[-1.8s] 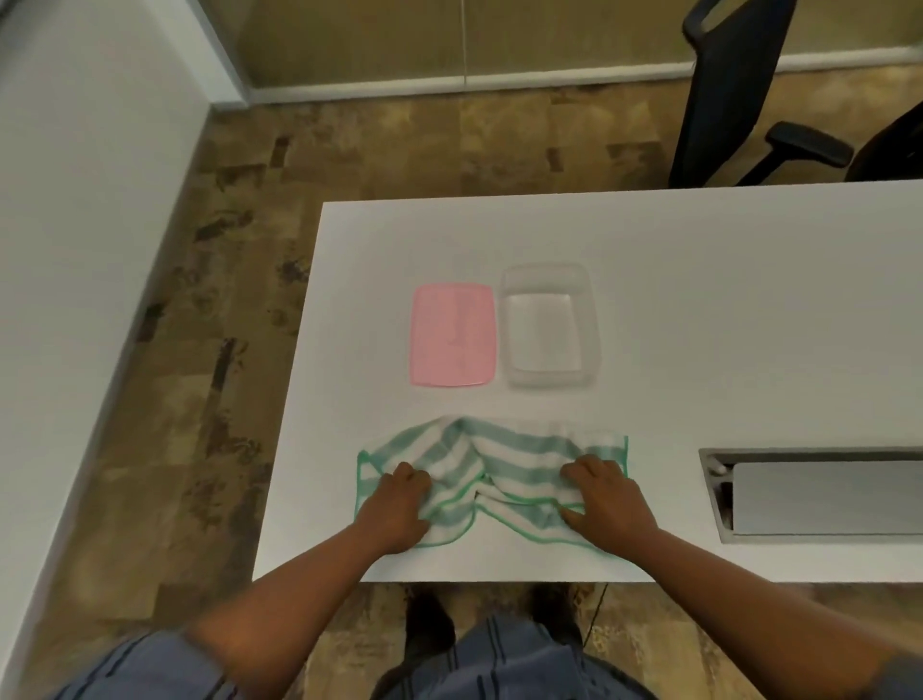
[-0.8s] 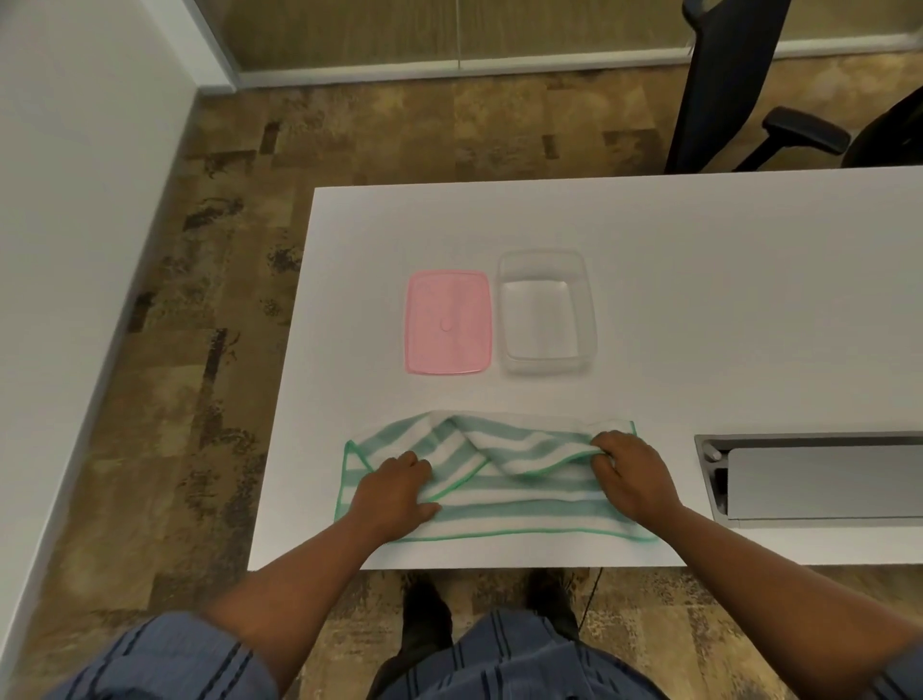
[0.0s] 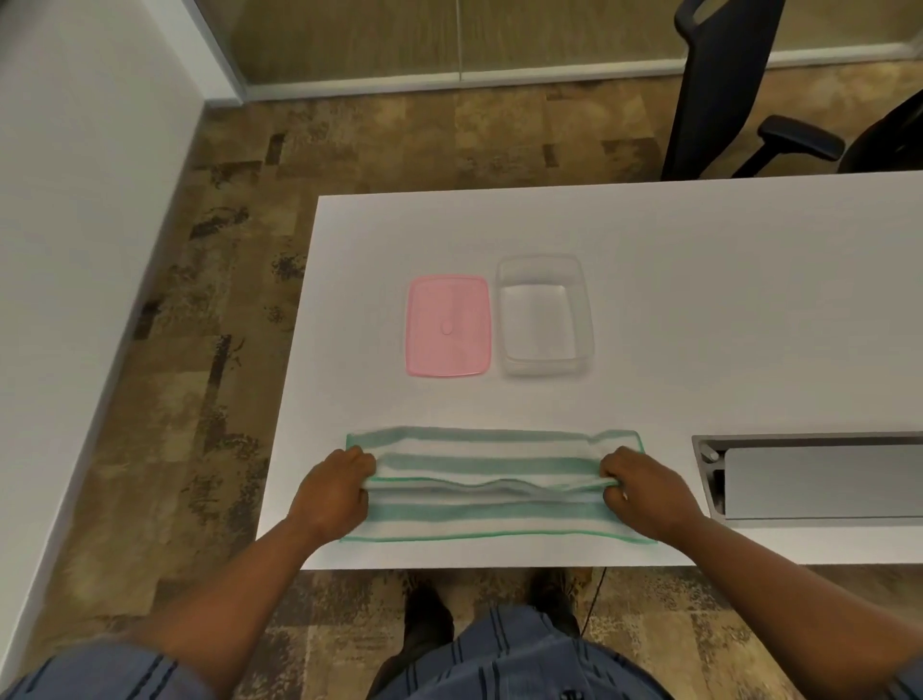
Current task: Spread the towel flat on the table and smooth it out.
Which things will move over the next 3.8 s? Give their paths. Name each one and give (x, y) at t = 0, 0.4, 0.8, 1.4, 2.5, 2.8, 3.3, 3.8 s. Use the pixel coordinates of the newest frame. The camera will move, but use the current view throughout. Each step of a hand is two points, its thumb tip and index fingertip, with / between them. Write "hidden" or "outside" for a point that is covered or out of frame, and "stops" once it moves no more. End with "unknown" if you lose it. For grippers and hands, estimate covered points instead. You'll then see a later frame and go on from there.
left hand: (349, 496)/(361, 484) (363, 518)/(365, 509) (424, 476)/(420, 455) (423, 519)/(412, 457) (329, 558)/(364, 532) (336, 530)/(362, 507) (338, 556)/(367, 533) (339, 562)/(366, 536)
right hand: (613, 489)/(610, 482) (606, 517)/(608, 505) (617, 441)/(614, 422) (592, 486)/(605, 469) (628, 536)/(615, 521) (655, 501)/(635, 485) (643, 539)/(627, 526) (638, 534)/(631, 529)

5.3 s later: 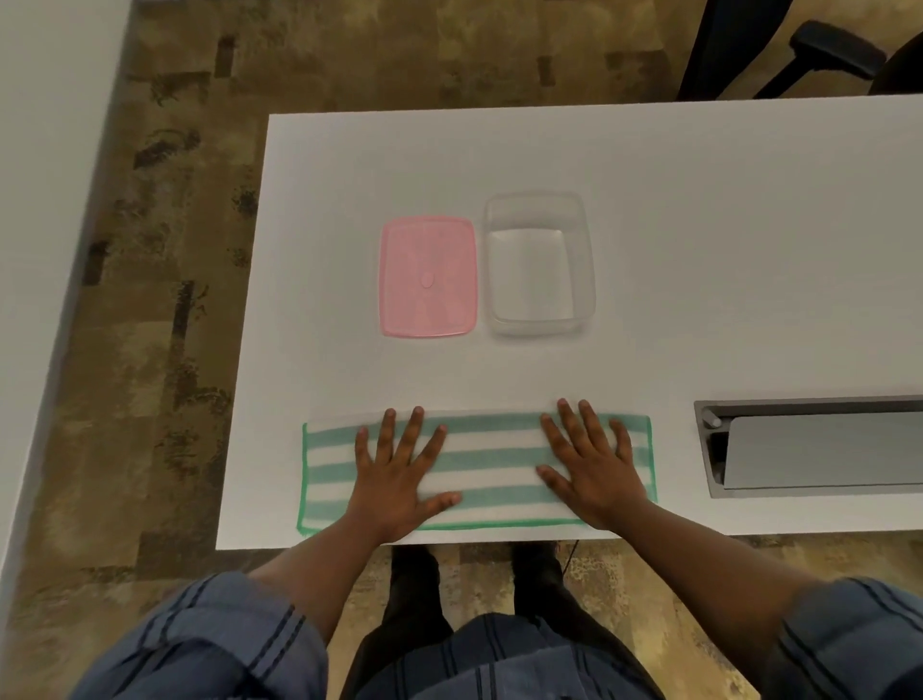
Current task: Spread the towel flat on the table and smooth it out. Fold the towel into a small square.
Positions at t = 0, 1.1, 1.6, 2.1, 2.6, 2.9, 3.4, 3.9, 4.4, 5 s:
green and white striped towel: (479, 471) (474, 431) (474, 430) (541, 425) (556, 427) (569, 429) (579, 431) (583, 435) (519, 433) (479, 434)
left hand: (452, 496)/(435, 431) (372, 419)/(333, 384) (343, 431)/(315, 425) (476, 422)/(435, 340) (536, 439)/(533, 382) (546, 456)/(540, 399) (559, 459)/(557, 398) (563, 464)/(564, 402) (503, 469)/(498, 407) (457, 466)/(447, 404)
right hand: (546, 466)/(552, 417) (544, 413)/(563, 372) (464, 454)/(477, 396) (495, 388)/(474, 402) (595, 406)/(583, 394) (625, 406)/(616, 404) (652, 412)/(641, 412) (645, 420)/(668, 402) (546, 439)/(567, 392) (508, 430)/(529, 382)

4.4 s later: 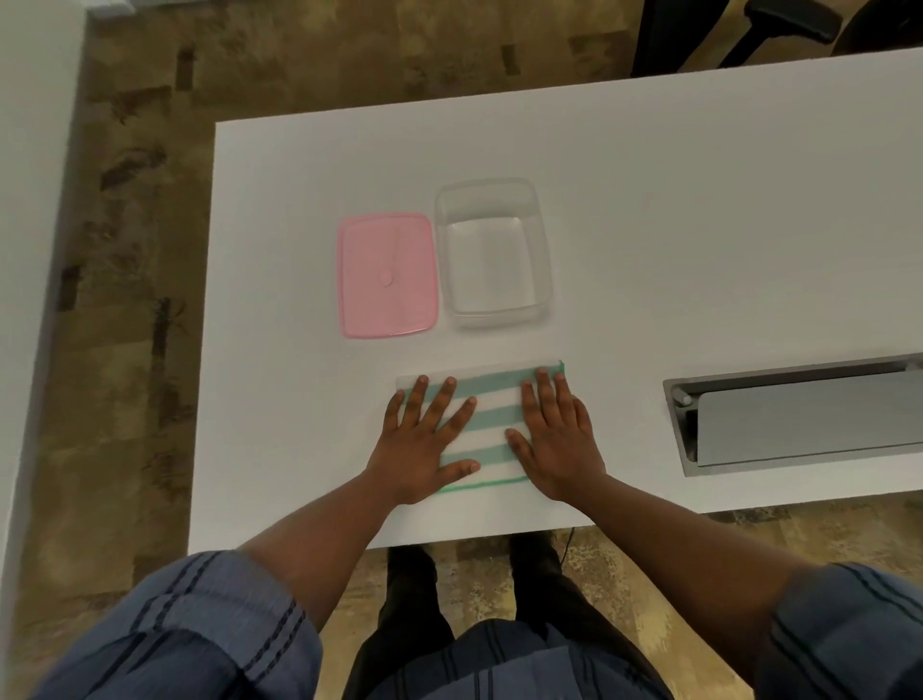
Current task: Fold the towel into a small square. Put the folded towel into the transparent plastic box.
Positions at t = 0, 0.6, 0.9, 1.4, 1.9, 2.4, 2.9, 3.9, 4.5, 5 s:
green and white striped towel: (486, 426) (437, 430) (435, 432) (440, 430) (453, 429) (476, 423) (500, 420) (492, 421) (497, 403) (501, 224)
left hand: (472, 464)/(464, 401) (425, 464)/(412, 403) (426, 457)/(402, 392) (393, 432)/(373, 412) (433, 421)/(406, 386) (458, 418)/(452, 378) (507, 447)/(498, 390) (466, 409)/(440, 394) (490, 396)/(490, 373) (487, 227)/(472, 207)
right hand: (514, 429)/(532, 380) (475, 424)/(495, 374) (474, 418)/(495, 369) (417, 443)/(444, 383) (443, 412)/(435, 407) (494, 393)/(492, 394) (528, 398)/(530, 380) (519, 409)/(547, 373) (521, 393)/(533, 358) (536, 227)/(537, 202)

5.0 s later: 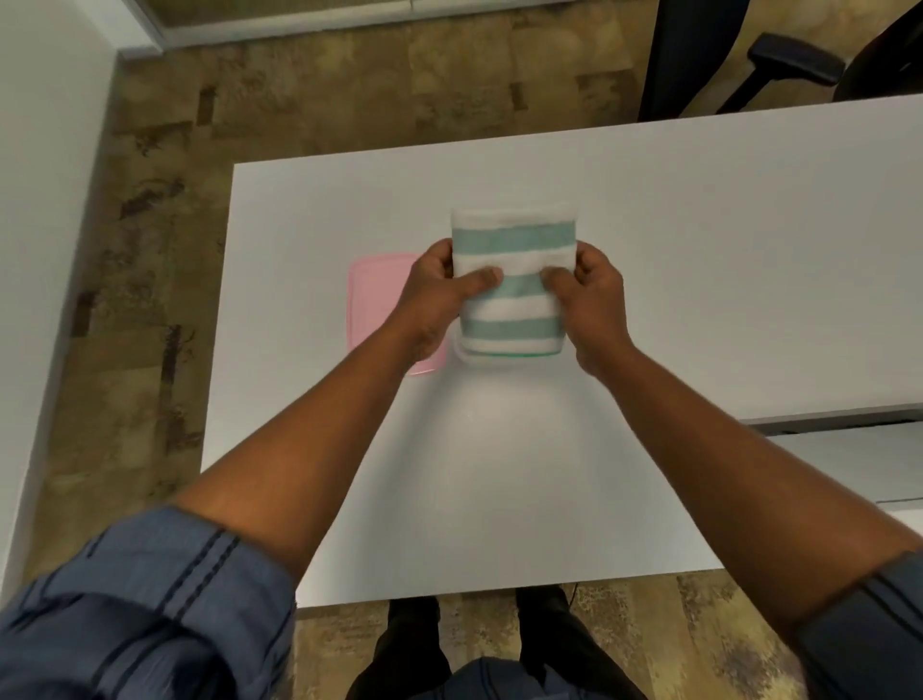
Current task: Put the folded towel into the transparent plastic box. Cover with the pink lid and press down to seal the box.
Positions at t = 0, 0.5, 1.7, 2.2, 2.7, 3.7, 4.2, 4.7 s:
green and white striped towel: (513, 283) (509, 282) (504, 299) (489, 296) (489, 296) (489, 296) hidden hidden
pink plastic lid: (384, 303) (384, 303) (384, 303) (384, 303) (384, 303) (420, 272) (481, 280) (504, 286)
left hand: (498, 279)/(483, 256) (490, 280)/(464, 222) (492, 335)/(505, 277) (423, 311)/(419, 290) (378, 358)/(338, 340) (427, 320)/(423, 303) (415, 259)/(433, 268) (448, 261)/(455, 275)
right hand: (547, 278)/(547, 252) (535, 278)/(546, 254) (510, 331)/(517, 284) (497, 315)/(497, 292) (412, 396)/(396, 360) (436, 275)/(433, 265) (530, 253)/(523, 249) (553, 261)/(556, 280)

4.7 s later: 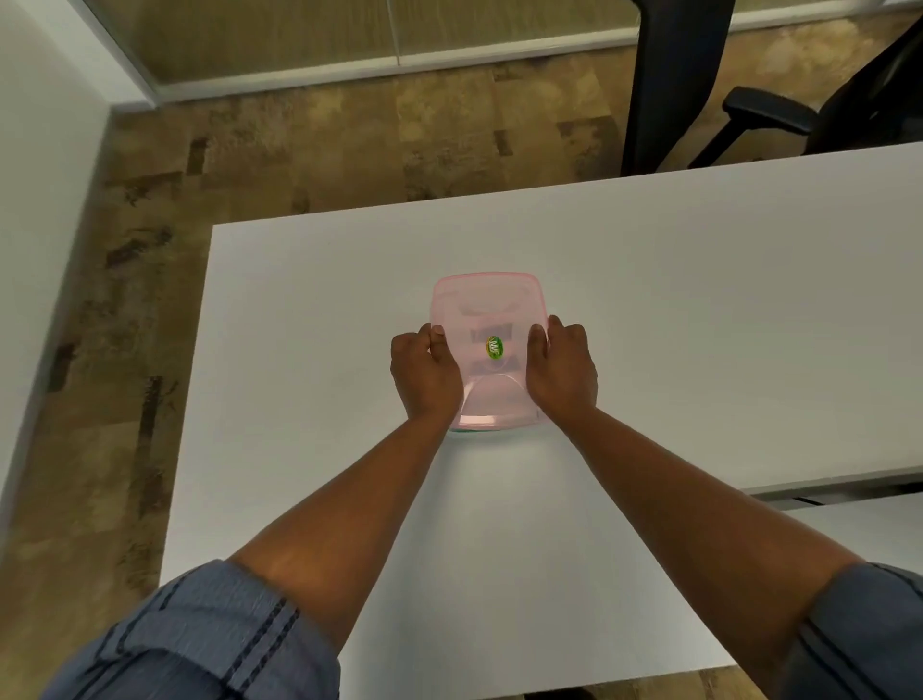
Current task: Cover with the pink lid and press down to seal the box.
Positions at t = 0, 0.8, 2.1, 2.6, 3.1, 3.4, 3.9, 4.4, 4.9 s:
pink plastic lid: (492, 349) (489, 365) (489, 364) (491, 367) (491, 369) (490, 368) (490, 364) (459, 374) (293, 384)
transparent plastic box: (493, 364) (493, 364) (493, 364) (493, 364) (493, 364) (493, 364) (493, 364) (452, 398) (259, 411)
left hand: (430, 330)/(439, 342) (429, 346)/(417, 327) (482, 356)/(466, 315) (475, 343)/(471, 302) (477, 340)/(470, 305) (481, 336)/(461, 299) (467, 332)/(437, 310) (396, 386)/(421, 374) (214, 393)/(231, 385)
right hand: (541, 328)/(545, 345) (533, 340)/(545, 322) (495, 346)/(518, 308) (489, 336)/(511, 306) (488, 328)/(504, 295) (494, 324)/(507, 289) (528, 323)/(550, 296) (506, 382)/(489, 369) (332, 395)/(335, 373)

